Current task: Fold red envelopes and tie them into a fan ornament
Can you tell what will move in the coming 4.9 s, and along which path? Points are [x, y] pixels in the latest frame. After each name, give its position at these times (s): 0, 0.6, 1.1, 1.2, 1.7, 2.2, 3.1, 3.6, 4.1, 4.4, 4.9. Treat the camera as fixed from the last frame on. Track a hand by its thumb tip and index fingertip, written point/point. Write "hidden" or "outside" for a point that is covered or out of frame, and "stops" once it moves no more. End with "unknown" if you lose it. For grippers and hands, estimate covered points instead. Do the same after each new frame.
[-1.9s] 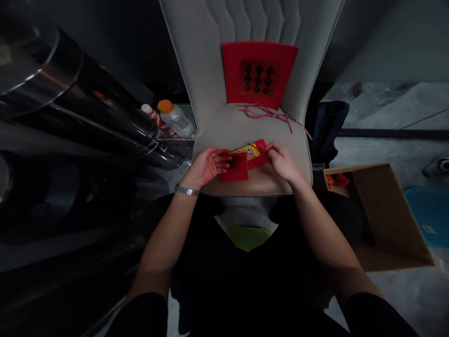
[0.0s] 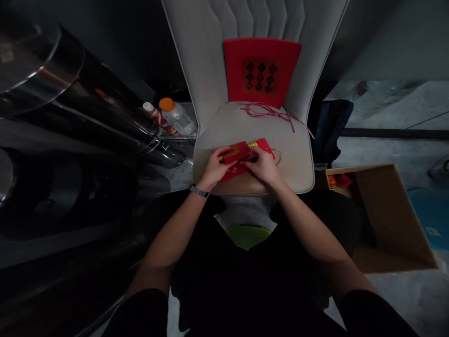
folded red envelopes with gold print: [245, 155] [244, 157] [245, 157] [244, 157] [243, 158] [243, 158] [255, 169] [252, 171] [251, 172] [248, 171] [247, 169]
red tying string: [278, 155] [278, 155] [278, 155] [278, 155] [278, 155] [278, 155] [267, 143] [256, 147] [253, 148] [247, 157] [241, 185]
left hand: [239, 161]/[231, 149] [230, 146]/[223, 137] [226, 139]/[223, 132] [223, 138]/[219, 135] [233, 161]/[228, 154] [235, 158]/[228, 155] [239, 181]/[247, 178] [236, 183]/[240, 160] [233, 181]/[237, 166] [232, 179]/[239, 171] [235, 163]/[233, 150]
right hand: [242, 162]/[244, 154] [240, 176]/[238, 167] [242, 176]/[241, 162] [242, 177]/[240, 164] [241, 175]/[236, 164] [241, 175]/[241, 164] [283, 145]/[283, 148] [271, 147]/[264, 139] [269, 146]/[268, 146] [249, 156]/[244, 152] [248, 160]/[241, 156]

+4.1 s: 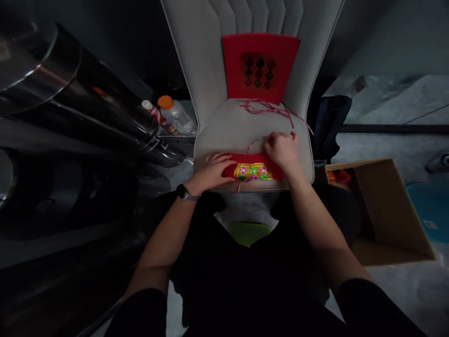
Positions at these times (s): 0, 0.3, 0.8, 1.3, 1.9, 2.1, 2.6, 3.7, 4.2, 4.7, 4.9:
folded red envelopes with gold print: [251, 168] [249, 167] [247, 165] [254, 164] [256, 166] [257, 165] [254, 163] [253, 157] [252, 157] [252, 153] [253, 153]
red tying string: [254, 142] [248, 150] [242, 177] [253, 152] [251, 164] [254, 163] [251, 169] [251, 157] stops
left hand: [234, 178]/[238, 163] [233, 175]/[239, 167] [236, 159]/[233, 146] [252, 178]/[254, 164] [247, 183]/[243, 156] [241, 184]/[249, 165] [242, 180]/[248, 165] [240, 171]/[244, 156] [240, 170]/[241, 155] stops
right hand: [269, 142]/[268, 142] [249, 152]/[244, 148] [249, 155]/[241, 152] [261, 145]/[260, 143] [252, 195]/[245, 196] [256, 203]/[248, 203] [256, 178]/[254, 169] [239, 180]/[245, 176] [251, 179]/[251, 171] [244, 175]/[250, 173] [243, 174]/[248, 172]

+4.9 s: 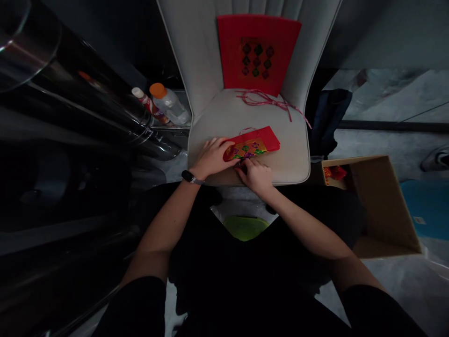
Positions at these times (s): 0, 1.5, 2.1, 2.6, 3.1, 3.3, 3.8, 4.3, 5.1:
red tying string: [246, 153] [252, 171] [252, 173] [249, 164] [246, 160] [246, 161] [245, 164] [245, 167] [251, 162]
left hand: [237, 161]/[236, 145] [238, 158]/[238, 149] [237, 158]/[240, 143] [237, 159]/[241, 147] [239, 155]/[241, 147] [239, 155]/[240, 145] [243, 157]/[232, 140] [236, 154]/[239, 140] [231, 165]/[225, 148]
right hand: [238, 168]/[243, 166] [236, 144]/[232, 143] [240, 141]/[234, 137] [244, 139]/[240, 139] [250, 164]/[246, 165] [250, 170]/[246, 171] [247, 170]/[244, 171] [248, 173]/[245, 174] [266, 156]/[272, 151]

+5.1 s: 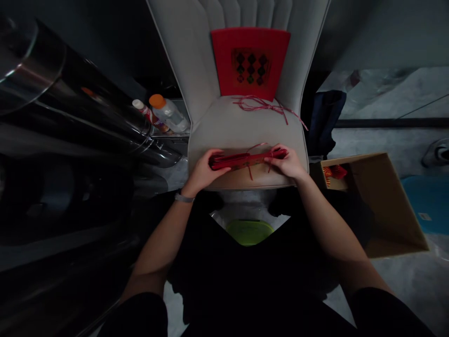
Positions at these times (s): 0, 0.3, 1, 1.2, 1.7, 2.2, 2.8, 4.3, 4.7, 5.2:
left hand: [231, 170]/[225, 153] [238, 164]/[229, 161] [241, 163]/[236, 161] [241, 162]/[236, 160] [241, 160]/[237, 158] [239, 157]/[235, 152] unknown
right hand: [265, 160]/[270, 154] [266, 158]/[273, 152] [277, 142]/[276, 150] [273, 146]/[275, 148] [271, 157]/[272, 150] [270, 152]/[271, 143] [275, 138]/[279, 139] [263, 155]/[272, 152] [260, 157]/[275, 141] [259, 159]/[258, 151]

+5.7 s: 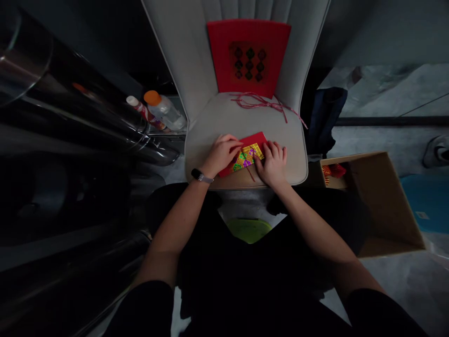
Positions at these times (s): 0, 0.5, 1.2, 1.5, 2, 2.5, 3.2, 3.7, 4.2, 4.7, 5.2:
folded red envelopes with gold print: [243, 154] [241, 154] [241, 155] [241, 155] [241, 155] [242, 153] [245, 154] [245, 153] [243, 152] [242, 154] [252, 149]
red tying string: [246, 159] [247, 164] [248, 167] [249, 173] [245, 166] [241, 159] [246, 168] [250, 172] [249, 173] [248, 170] [248, 167]
left hand: [240, 148]/[244, 146] [246, 177]/[254, 173] [248, 180]/[257, 176] [248, 182]/[254, 179] [248, 194]/[254, 192] [228, 174]/[227, 156] [231, 172]/[229, 154] [236, 172]/[236, 152] [233, 164]/[236, 153] [235, 165]/[227, 153] [235, 164]/[234, 154]
right hand: [255, 156]/[263, 144] [260, 152]/[266, 141] [265, 155]/[268, 144] [252, 158]/[249, 149] [240, 171]/[237, 159] [242, 170]/[247, 160] [252, 181]/[254, 181] [253, 164]/[256, 164] [258, 154]/[263, 144] [257, 155]/[264, 144] [263, 146]/[271, 127]

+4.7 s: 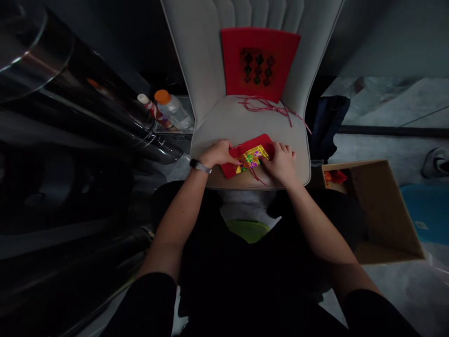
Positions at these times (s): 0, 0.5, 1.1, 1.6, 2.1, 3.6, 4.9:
folded red envelopes with gold print: [247, 154] [258, 150] [254, 155] [250, 158] [252, 157] stops
left hand: [240, 165]/[233, 153] [240, 164]/[240, 154] [242, 161]/[240, 160] [236, 162]/[233, 157] [242, 162]/[235, 156] [241, 159]/[238, 157] [241, 161]/[239, 159]
right hand: [262, 156]/[269, 145] [268, 147]/[277, 130] [260, 155]/[267, 133] [256, 157]/[253, 158] [253, 159]/[252, 157] [277, 139]/[278, 149] [311, 133]/[298, 119]

